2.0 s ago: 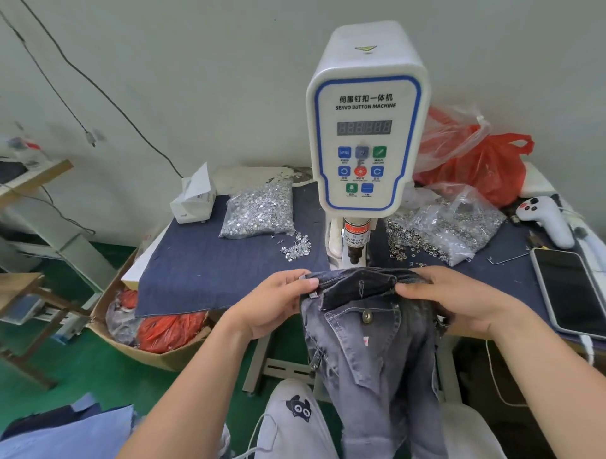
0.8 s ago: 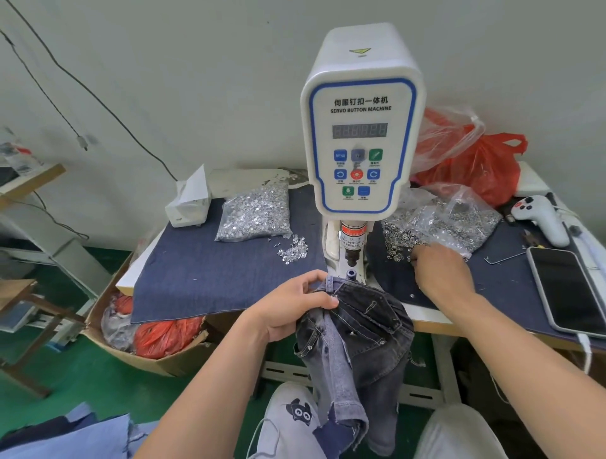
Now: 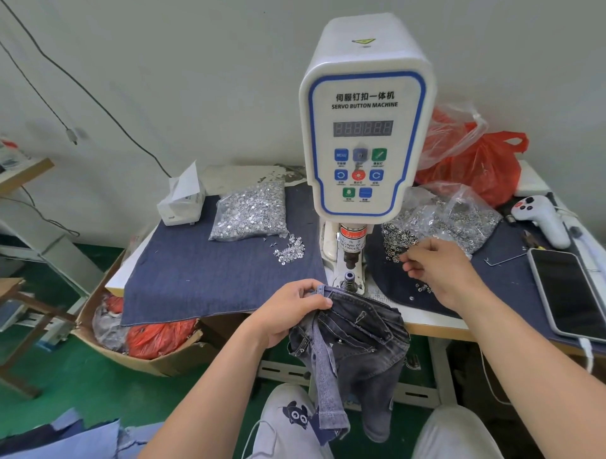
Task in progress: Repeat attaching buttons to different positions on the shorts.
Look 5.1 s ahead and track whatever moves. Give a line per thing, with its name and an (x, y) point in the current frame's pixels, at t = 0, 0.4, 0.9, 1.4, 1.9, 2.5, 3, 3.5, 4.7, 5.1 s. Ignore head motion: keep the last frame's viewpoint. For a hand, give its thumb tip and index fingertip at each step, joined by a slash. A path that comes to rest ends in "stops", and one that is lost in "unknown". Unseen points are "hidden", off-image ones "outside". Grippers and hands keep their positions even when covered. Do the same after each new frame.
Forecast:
gray denim shorts: (350, 352) (350, 353) (351, 353) (350, 354) (351, 354) (359, 353) (359, 354) (360, 356) (374, 368) (376, 365)
metal button cap: (401, 257) (375, 270) (363, 274) (351, 270) hidden hidden hidden hidden hidden hidden
left hand: (330, 303)/(331, 299) (332, 303)/(331, 299) (333, 304)/(332, 300) (332, 303)/(332, 299) (332, 302)/(332, 299) (280, 262)/(277, 263) (281, 252)/(283, 258) (347, 271)/(347, 273) (359, 336)/(329, 290) (337, 300)/(334, 293)
right hand: (408, 254)/(412, 255) (379, 269)/(374, 266) (365, 273)/(362, 272) (352, 269)/(351, 271) (366, 268)/(364, 271) (361, 302)/(374, 308) (361, 303)/(375, 309) (361, 303)/(373, 309) (363, 304)/(371, 317) (363, 274)/(380, 301)

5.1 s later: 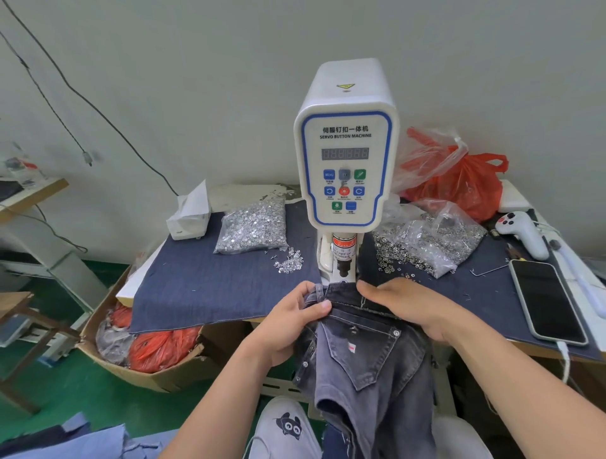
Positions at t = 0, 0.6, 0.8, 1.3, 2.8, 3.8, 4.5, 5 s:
gray denim shorts: (367, 364) (355, 339) (359, 337) (363, 335) (360, 338) (363, 339) (354, 336) (329, 348)
left hand: (331, 305)/(329, 299) (329, 275)/(331, 271) (335, 273)/(337, 270) (330, 271)/(332, 280) (328, 279)/(329, 282) (331, 279)/(330, 284) (331, 265)/(334, 282) (316, 293)/(322, 284)
right hand: (354, 280)/(371, 306) (356, 262)/(361, 281) (358, 286)/(358, 290) (361, 269)/(364, 282) (360, 274)/(380, 295) (363, 273)/(380, 295) (363, 274)/(356, 282) (401, 261)/(401, 256)

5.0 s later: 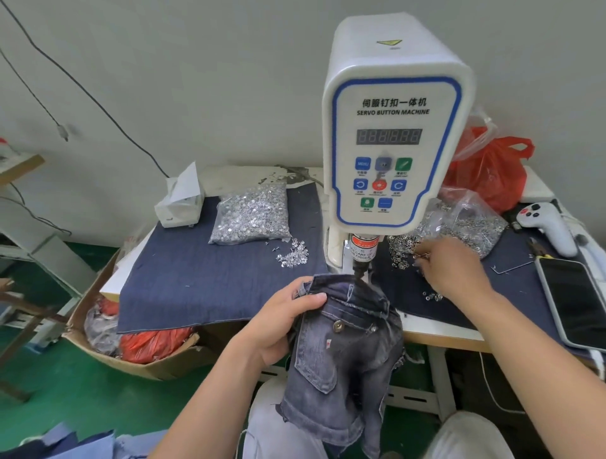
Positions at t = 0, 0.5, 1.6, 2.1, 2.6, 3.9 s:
gray denim shorts: (343, 358) (328, 382) (337, 385) (336, 385) (341, 385) (385, 377)
left hand: (328, 297)/(332, 284) (337, 309)/(335, 318) (342, 316)/(341, 323) (343, 317)/(340, 323) (343, 318)/(342, 323) (279, 268)/(278, 268)
right hand: (418, 257)/(417, 251) (414, 262)/(412, 267) (359, 276)/(356, 285) (362, 273)/(355, 282) (361, 271)/(351, 283) (374, 307)/(399, 323)

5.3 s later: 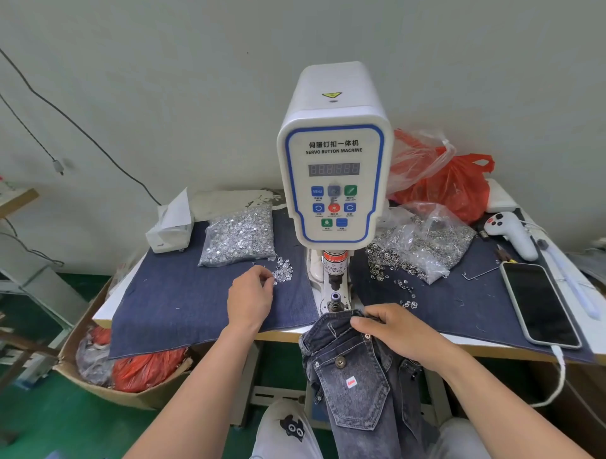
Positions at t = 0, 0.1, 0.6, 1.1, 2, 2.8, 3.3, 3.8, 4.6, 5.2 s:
gray denim shorts: (362, 383) (361, 384) (363, 387) (363, 387) (366, 392) (347, 410) (347, 402) (356, 387) (347, 363) (346, 371)
left hand: (268, 276)/(269, 276) (270, 277)/(270, 278) (324, 291)/(329, 291) (330, 292)/(331, 292) (348, 363)/(337, 347) (345, 349)/(335, 358) (342, 324)/(338, 350) (335, 314)/(326, 337) (317, 289)/(320, 312) (315, 291)/(313, 316)
right hand: (350, 317)/(377, 328) (350, 318)/(379, 328) (350, 318)/(371, 337) (351, 315)/(369, 333) (356, 313)/(350, 327) (355, 350)/(351, 349) (359, 334)/(354, 335) (351, 317)/(354, 329) (352, 288)/(347, 302) (351, 291)/(351, 303)

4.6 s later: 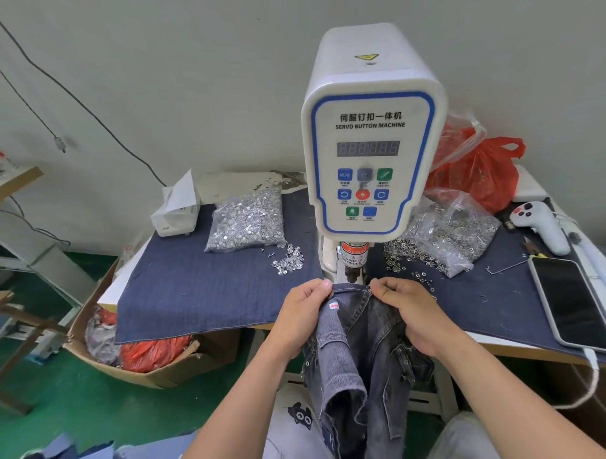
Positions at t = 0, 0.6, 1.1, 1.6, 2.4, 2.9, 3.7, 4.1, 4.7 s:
gray denim shorts: (362, 360) (362, 367) (361, 368) (362, 367) (361, 371) (363, 387) (350, 376) stops
left hand: (332, 280)/(334, 304) (330, 282)/(326, 308) (330, 282)/(330, 308) (329, 282)/(327, 308) (327, 294)/(345, 303) (342, 326)/(341, 343) (322, 297)/(327, 318) stops
right hand: (369, 280)/(363, 295) (369, 284)/(368, 297) (369, 283)/(366, 295) (369, 284)/(368, 297) (370, 294)/(371, 302) (375, 310)/(367, 320) (424, 271)/(423, 268) (417, 273)/(416, 279) (367, 280)/(366, 286)

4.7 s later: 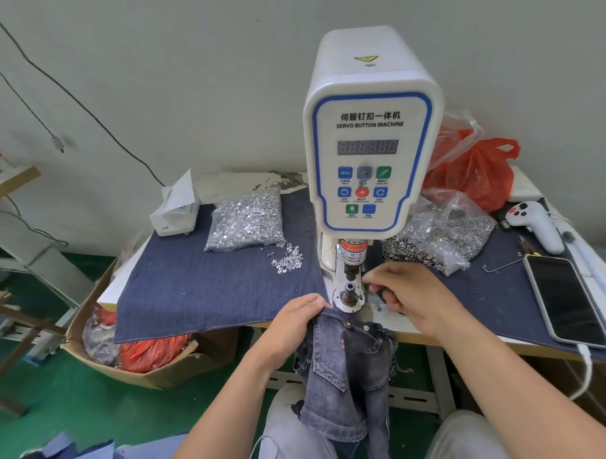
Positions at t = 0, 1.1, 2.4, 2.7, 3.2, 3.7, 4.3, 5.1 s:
gray denim shorts: (347, 377) (343, 379) (361, 382) stops
silver button backing: hidden hidden hidden hidden hidden (283, 260) (341, 280) (350, 283)
left hand: (322, 300)/(329, 318) (332, 300)/(338, 318) (274, 264)/(272, 264) (273, 266)/(273, 264) (274, 265)/(272, 262) (276, 265)/(285, 257) (334, 282)/(341, 278) (345, 284)/(349, 281)
right hand: (365, 278)/(364, 284) (360, 326)/(359, 326) (362, 321)/(364, 322) stops

